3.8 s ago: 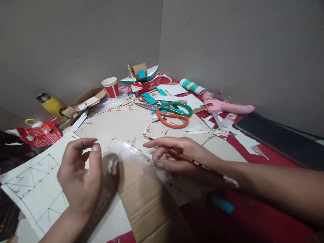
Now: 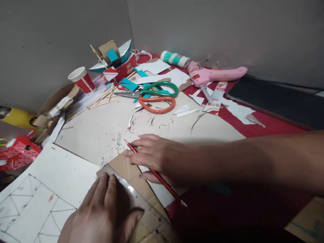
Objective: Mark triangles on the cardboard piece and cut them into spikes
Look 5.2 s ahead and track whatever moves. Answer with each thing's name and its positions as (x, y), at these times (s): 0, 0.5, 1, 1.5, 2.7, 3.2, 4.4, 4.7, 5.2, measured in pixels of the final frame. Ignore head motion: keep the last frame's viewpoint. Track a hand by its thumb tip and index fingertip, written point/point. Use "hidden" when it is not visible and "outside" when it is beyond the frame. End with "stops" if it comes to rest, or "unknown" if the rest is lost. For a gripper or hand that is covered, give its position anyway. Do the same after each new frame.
clear plastic ruler: hidden (137, 202) (138, 200) (140, 203) (135, 196) stops
red pencil: (154, 173) (154, 173) (154, 173) (154, 174) (138, 159) (135, 157) (136, 157) (138, 158) (140, 160)
right hand: (141, 176)/(131, 166) (141, 176)/(131, 166) (141, 176)/(131, 166) (140, 177)/(130, 166) (111, 169)/(112, 170) (116, 167)/(116, 172) (119, 169)/(120, 175) (121, 170)/(124, 177) (124, 176)/(127, 181)

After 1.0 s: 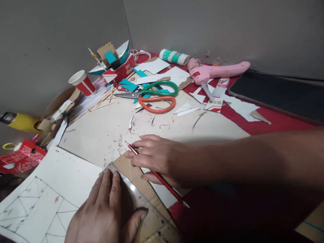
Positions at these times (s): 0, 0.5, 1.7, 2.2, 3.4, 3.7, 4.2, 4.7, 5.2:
red pencil: (156, 174) (156, 174) (138, 161) (136, 158) (137, 159) (139, 160) (141, 161) (141, 162) (142, 163)
left hand: (134, 207)/(117, 173) (135, 206)/(119, 172) (142, 210)/(121, 171) (140, 207)/(122, 172) (139, 211)/(123, 172) (141, 212)/(123, 172) (140, 212)/(124, 173) (141, 211)/(124, 174) (142, 211)/(124, 175)
right hand: (143, 177)/(133, 167) (141, 178)/(132, 167) (112, 171)/(113, 171) (117, 168)/(118, 173) (121, 170)/(121, 177) (122, 172)/(126, 178) (126, 177)/(129, 183) (130, 180)/(132, 186) (132, 185)/(134, 190)

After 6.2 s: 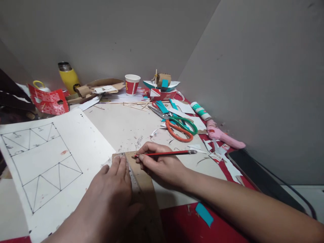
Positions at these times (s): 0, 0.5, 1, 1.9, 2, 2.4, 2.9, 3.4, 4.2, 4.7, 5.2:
clear plastic ruler: (135, 187) (136, 186) (136, 185) (136, 183) (136, 184) (137, 184) (136, 183) (137, 183) (135, 191) (135, 194) (140, 194)
red pencil: (164, 154) (160, 152) (159, 152) (159, 154) (159, 153) (163, 156) (164, 154) (166, 151) (175, 142) stops
left hand: (132, 202)/(129, 164) (134, 201)/(134, 161) (134, 198)/(133, 160) (135, 197)/(133, 159) (134, 196)/(134, 159) (135, 196)/(133, 159) (135, 197)/(132, 161) (135, 198)/(132, 161) (125, 176)/(119, 168) (120, 175)/(118, 158) (119, 167)/(111, 172)
right hand: (140, 157)/(138, 159) (138, 153)/(136, 157) (137, 154)/(135, 156) (137, 155)/(134, 159) (138, 155)/(136, 160) (142, 162)/(144, 167) (146, 169)/(146, 172) (144, 162)/(147, 164) (149, 135)/(143, 140) (150, 138)/(145, 140) (152, 135)/(146, 139)

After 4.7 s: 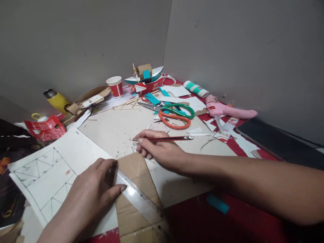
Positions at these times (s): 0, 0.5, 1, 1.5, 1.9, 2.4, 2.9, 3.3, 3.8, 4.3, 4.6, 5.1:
clear plastic ruler: (139, 199) (137, 201) (122, 144) (136, 149) (125, 151) (122, 153) stops
red pencil: (164, 139) (164, 139) (174, 133) (173, 135) (172, 138) (167, 138) (165, 143) (164, 144) (162, 144) (160, 146) stops
left hand: (121, 183)/(117, 166) (111, 179)/(107, 184) (103, 162)/(104, 155) (119, 177)/(115, 177) (111, 167)/(109, 171) (118, 164)/(113, 167) (118, 165)/(113, 162) (118, 166)/(114, 163) (115, 163)/(117, 153) (117, 165)/(124, 147) (117, 165)/(123, 147) unknown
right hand: (138, 140)/(134, 144) (138, 137)/(134, 143) (143, 121)/(137, 128) (141, 126)/(144, 132) (140, 129)/(140, 133) (138, 130)/(138, 136) (136, 137)/(137, 143) (136, 138)/(137, 145) (136, 139)/(136, 145) stops

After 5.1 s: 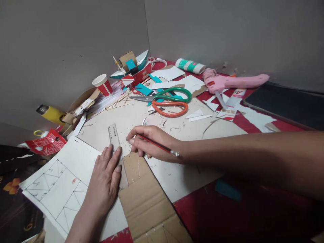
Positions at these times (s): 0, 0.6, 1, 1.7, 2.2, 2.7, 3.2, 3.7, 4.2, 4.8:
red pencil: (154, 144) (162, 139) (167, 141) (163, 142) (162, 143) (160, 145) (157, 149) (154, 153) stops
right hand: (129, 142)/(128, 144) (132, 133)/(125, 132) (129, 136)/(123, 144) (130, 143)/(122, 145) (131, 145)/(125, 147) (133, 150)/(127, 152) (134, 158)/(127, 159) (136, 160)/(126, 162) (136, 159)/(127, 163) (130, 160)/(127, 164)

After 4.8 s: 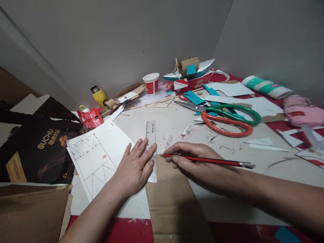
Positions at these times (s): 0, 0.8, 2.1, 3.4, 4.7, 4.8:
red pencil: (205, 160) (199, 159) stops

